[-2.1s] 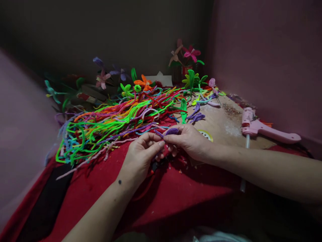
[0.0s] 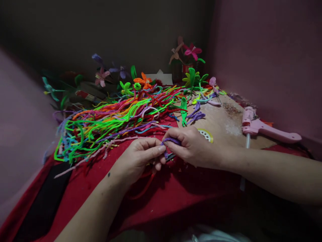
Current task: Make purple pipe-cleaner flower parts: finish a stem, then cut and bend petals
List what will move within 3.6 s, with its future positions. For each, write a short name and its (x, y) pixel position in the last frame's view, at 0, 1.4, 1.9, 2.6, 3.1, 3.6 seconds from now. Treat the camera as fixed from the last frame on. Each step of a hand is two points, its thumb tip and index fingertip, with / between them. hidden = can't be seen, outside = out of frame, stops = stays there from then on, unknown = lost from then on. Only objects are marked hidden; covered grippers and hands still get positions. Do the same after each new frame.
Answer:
purple pipe-cleaner petal: (170, 141) (170, 135) (166, 130) (169, 126) (154, 138) (155, 136)
left hand: (167, 148)/(166, 156) (157, 149)/(159, 152) (166, 143)/(169, 156) (151, 142)/(157, 136) (158, 138)/(158, 146) (165, 143)/(165, 146)
right hand: (167, 142)/(166, 147) (170, 138)/(169, 144) (162, 139)/(167, 144) (163, 132)/(164, 134) (160, 153)/(163, 157) (160, 148)/(169, 155)

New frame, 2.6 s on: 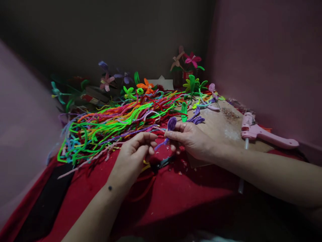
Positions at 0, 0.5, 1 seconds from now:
purple pipe-cleaner petal: (170, 130) (156, 141) (156, 139)
left hand: (153, 145)/(158, 139) (160, 141)/(159, 149) (166, 146)/(166, 148)
right hand: (164, 135)/(165, 137) (161, 155)/(164, 159) (161, 150)/(169, 157)

